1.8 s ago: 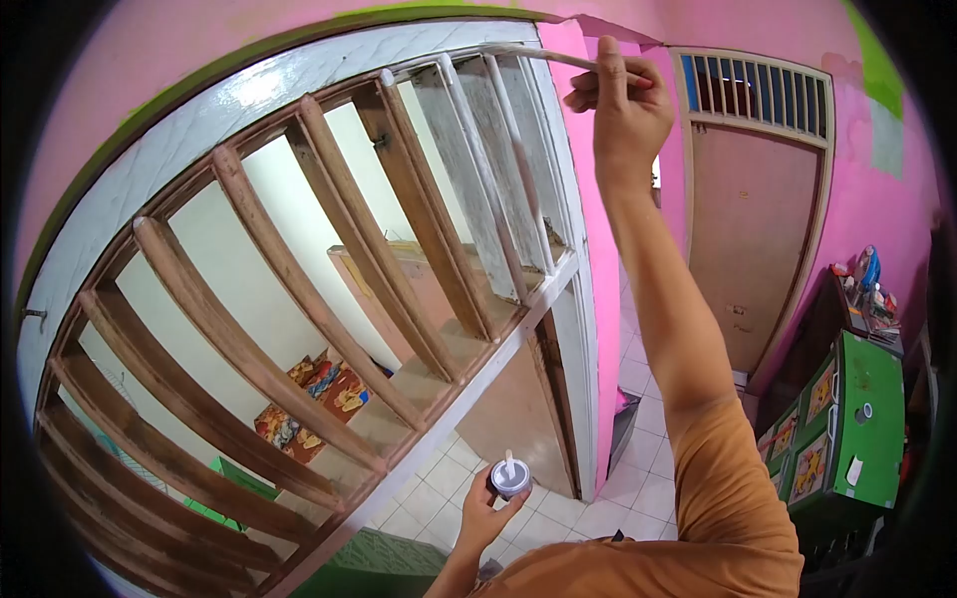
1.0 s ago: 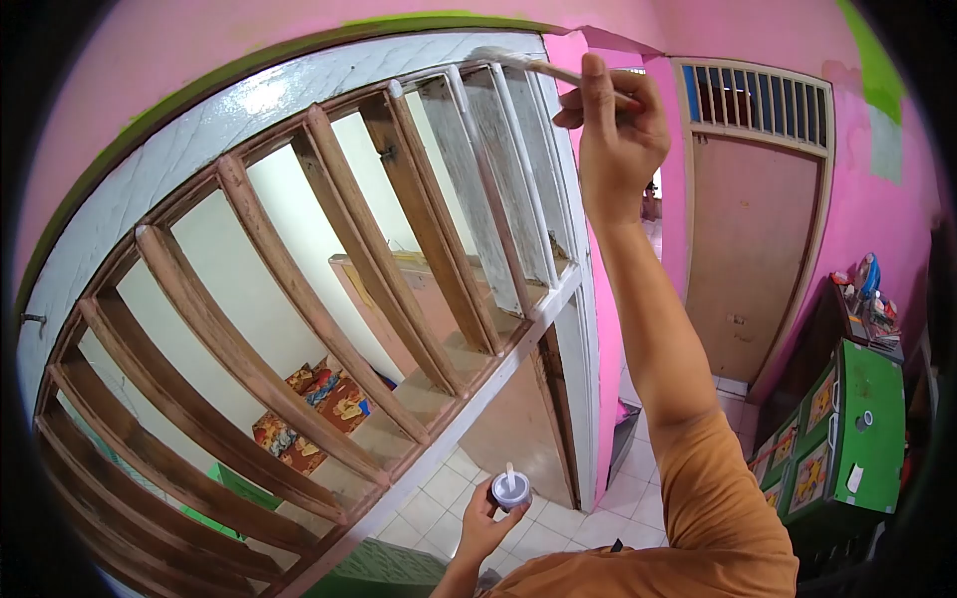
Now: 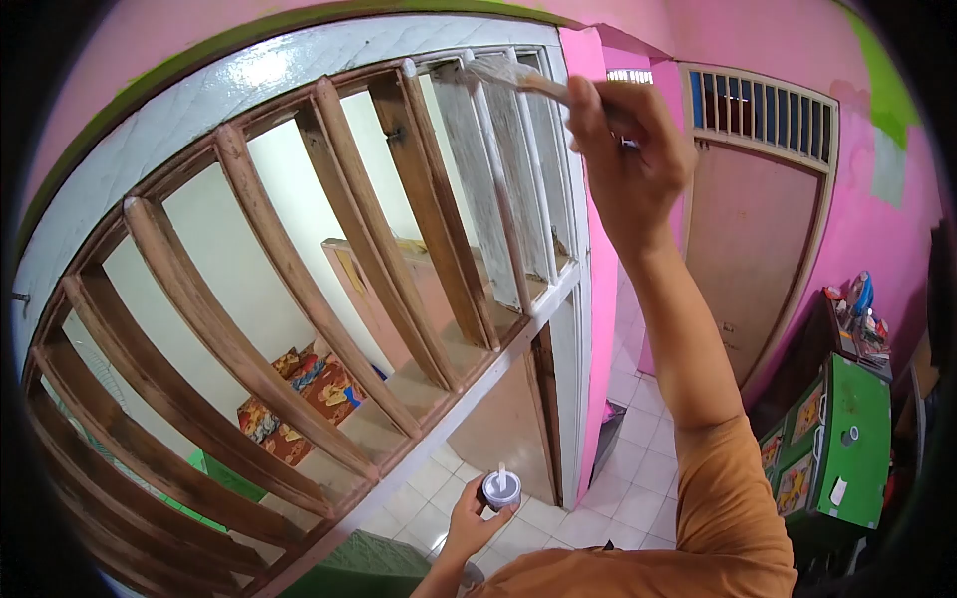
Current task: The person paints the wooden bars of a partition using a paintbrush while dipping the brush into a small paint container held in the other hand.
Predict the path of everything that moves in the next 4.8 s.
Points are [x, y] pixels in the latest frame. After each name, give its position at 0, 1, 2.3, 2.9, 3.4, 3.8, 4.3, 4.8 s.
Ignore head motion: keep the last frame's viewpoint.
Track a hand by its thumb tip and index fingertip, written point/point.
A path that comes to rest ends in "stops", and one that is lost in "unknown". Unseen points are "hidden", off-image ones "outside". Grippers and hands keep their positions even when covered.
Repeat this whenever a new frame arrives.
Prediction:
wooden-handled paintbrush: [547, 88] [553, 161] [560, 76] [596, 75] [583, 79] [577, 85] [608, 81] [604, 82]
right hand: [567, 90]/[584, 100] [562, 158]/[579, 168] [574, 77]/[593, 88] [621, 69]/[615, 85] [605, 74]/[599, 94] [595, 79]/[590, 99] [643, 76]/[630, 96] [625, 76]/[620, 94]

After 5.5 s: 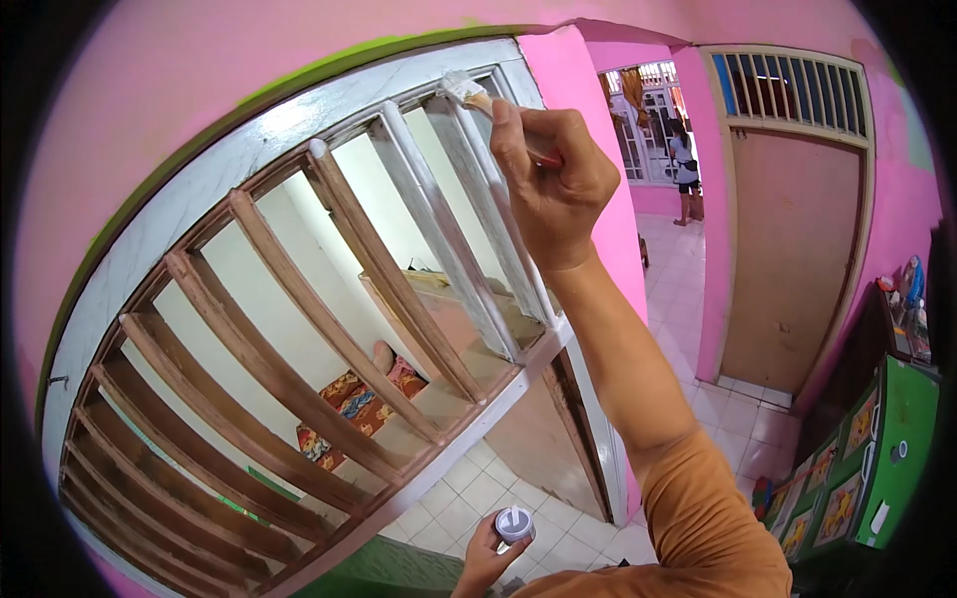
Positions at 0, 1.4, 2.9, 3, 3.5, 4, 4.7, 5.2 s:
wooden-handled paintbrush: [490, 111] [418, 153] [432, 171] [436, 181] [446, 218] [447, 235] [407, 160] [429, 191]
small paint can: [514, 525] [495, 528] [485, 534] stops
left hand: [530, 539]/[511, 513] [510, 542]/[495, 516] [501, 548]/[485, 521] [502, 549]/[485, 521] stops
right hand: [495, 112]/[511, 130] [428, 153]/[438, 159] [440, 171]/[458, 173] [444, 178]/[464, 180] [457, 214]/[478, 209] [464, 257]/[475, 241] [419, 164]/[443, 149] [433, 199]/[457, 183]

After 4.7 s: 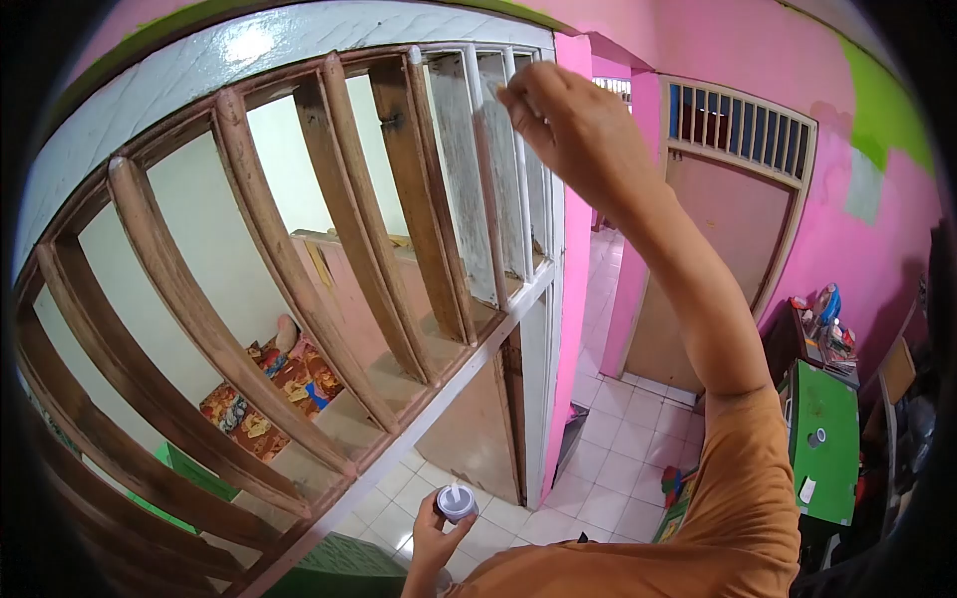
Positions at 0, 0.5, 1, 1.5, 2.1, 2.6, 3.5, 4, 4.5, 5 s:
wooden-handled paintbrush: [504, 96] [507, 127] [514, 186] [516, 218] [520, 193] [518, 263] [514, 188] [529, 211] [557, 125] [456, 126]
right hand: [515, 102]/[540, 98] [509, 135]/[534, 128] [515, 190]/[540, 187] [527, 227]/[546, 224] [531, 217]/[547, 213] [524, 274]/[537, 271] [523, 216]/[536, 210] [544, 233]/[558, 230] [596, 112]/[605, 119] [459, 110]/[488, 110]

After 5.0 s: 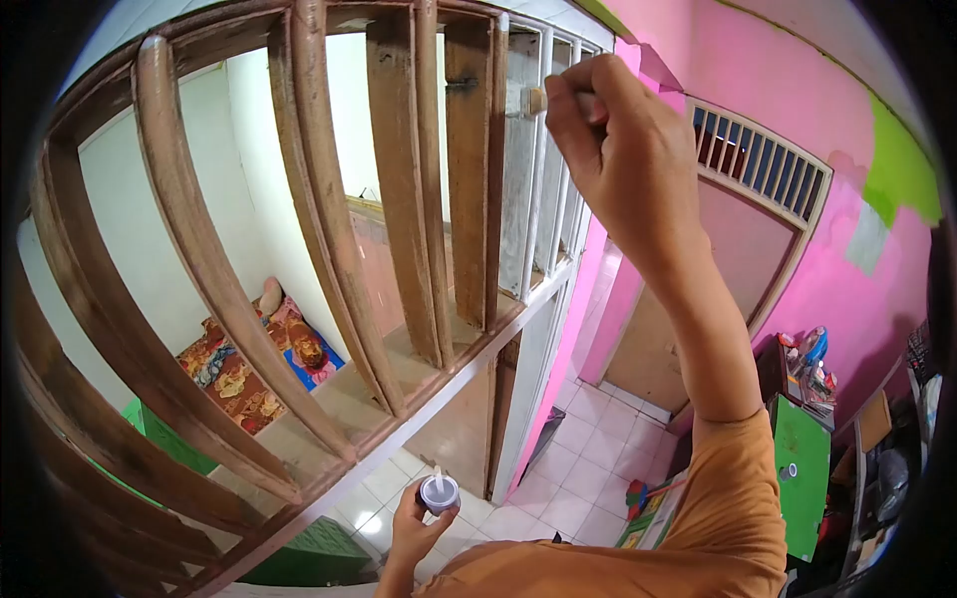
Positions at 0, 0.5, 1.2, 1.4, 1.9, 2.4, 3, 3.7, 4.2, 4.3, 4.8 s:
wooden-handled paintbrush: [544, 102] [538, 94] [520, 213] [534, 113] [528, 209] [519, 260] [535, 198] [545, 277] [562, 291] [577, 256] [595, 197]
right hand: [551, 87]/[582, 94] [549, 95]/[585, 103] [534, 238]/[555, 233] [549, 139]/[580, 141] [539, 228]/[564, 226] [530, 287]/[544, 284] [546, 228]/[569, 227] [557, 308]/[570, 300] [579, 292]/[590, 288] [592, 256]/[604, 252] [633, 213]/[635, 213]

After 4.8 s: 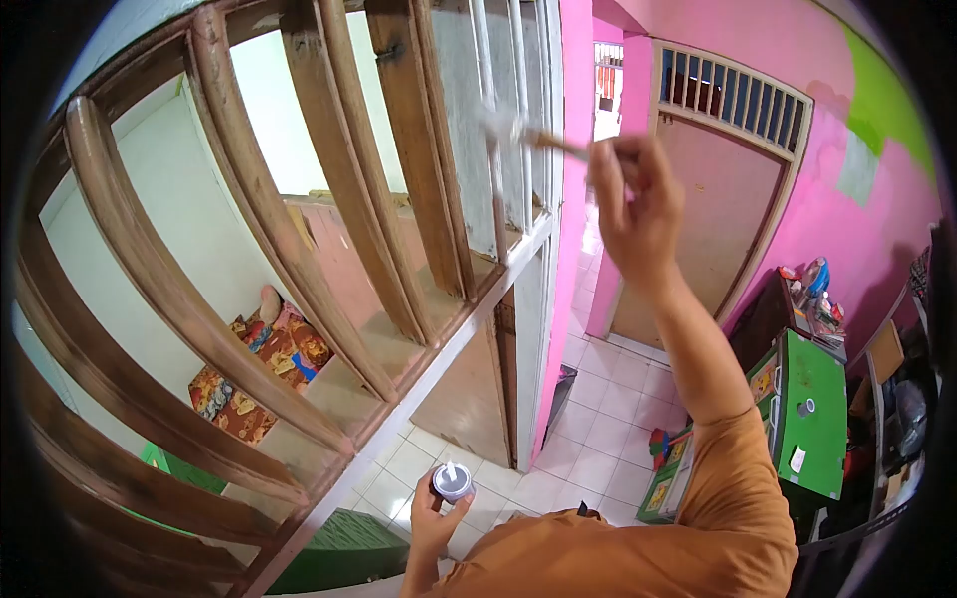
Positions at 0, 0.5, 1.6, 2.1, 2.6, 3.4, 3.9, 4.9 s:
wooden-handled paintbrush: [553, 142] [571, 31] [614, 253] [608, 302] [595, 321] [584, 348] [589, 352] [508, 430]
small paint can: [452, 481] [456, 479] [459, 477] [463, 468] [465, 463] [454, 467] [446, 470] [463, 453]
left hand: [472, 498]/[446, 469] [476, 495]/[448, 466] [481, 491]/[452, 466] [485, 480]/[455, 455] [489, 475]/[456, 450] [476, 481]/[445, 454] [467, 484]/[434, 455] [481, 473]/[450, 439]
right hand: [597, 152]/[601, 152] [629, 38]/[617, 46] [645, 278]/[643, 271] [638, 324]/[630, 311] [627, 323]/[615, 323] [610, 348]/[599, 347] [612, 365]/[606, 355] [525, 424]/[522, 415]

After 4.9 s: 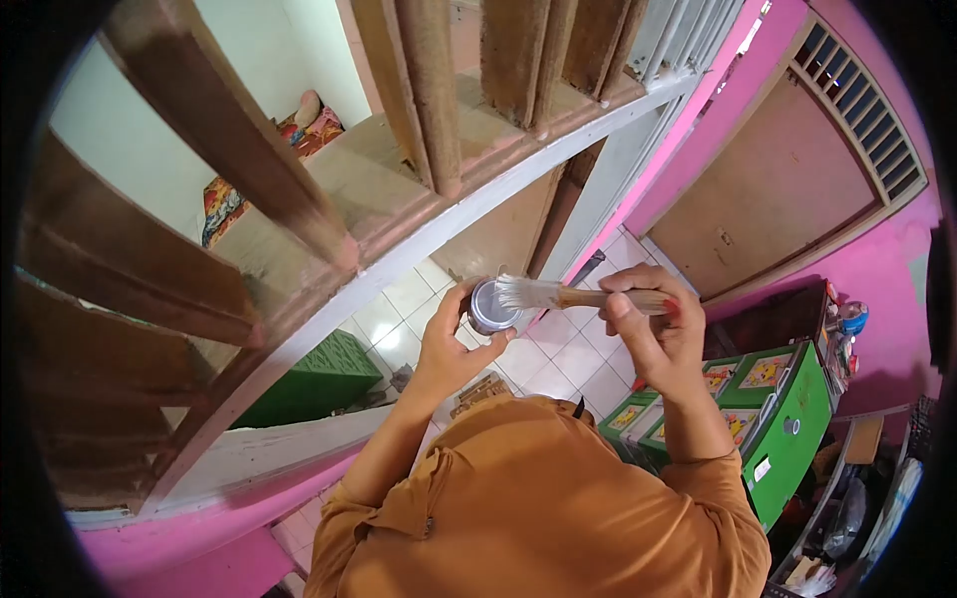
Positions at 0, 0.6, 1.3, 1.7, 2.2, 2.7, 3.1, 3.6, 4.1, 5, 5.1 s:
wooden-handled paintbrush: [583, 299] [628, 284] [615, 274] [574, 277] [596, 256] [599, 253] [608, 248] [635, 237] [671, 205] [795, 34] [791, 64]
small paint can: [495, 305] [519, 298] [548, 292] [536, 294] [523, 284] [526, 279] [536, 275] [561, 269] [578, 258] [527, 296] [524, 299]
left hand: [507, 338]/[485, 282] [532, 326]/[513, 273] [558, 324]/[542, 266] [548, 325]/[530, 269] [537, 316]/[515, 257] [540, 309]/[515, 251] [549, 309]/[530, 249] [576, 309]/[553, 241] [594, 298]/[572, 226] [543, 332]/[523, 270] [540, 333]/[519, 273]
right hand: [611, 300]/[608, 286] [650, 292]/[646, 277] [633, 272]/[632, 260] [580, 270]/[581, 265] [634, 232]/[630, 236] [652, 226]/[647, 246] [667, 225]/[661, 248] [692, 221]/[678, 244] [734, 193]/[722, 224] [865, 58]/[841, 71] [857, 81]/[833, 96]

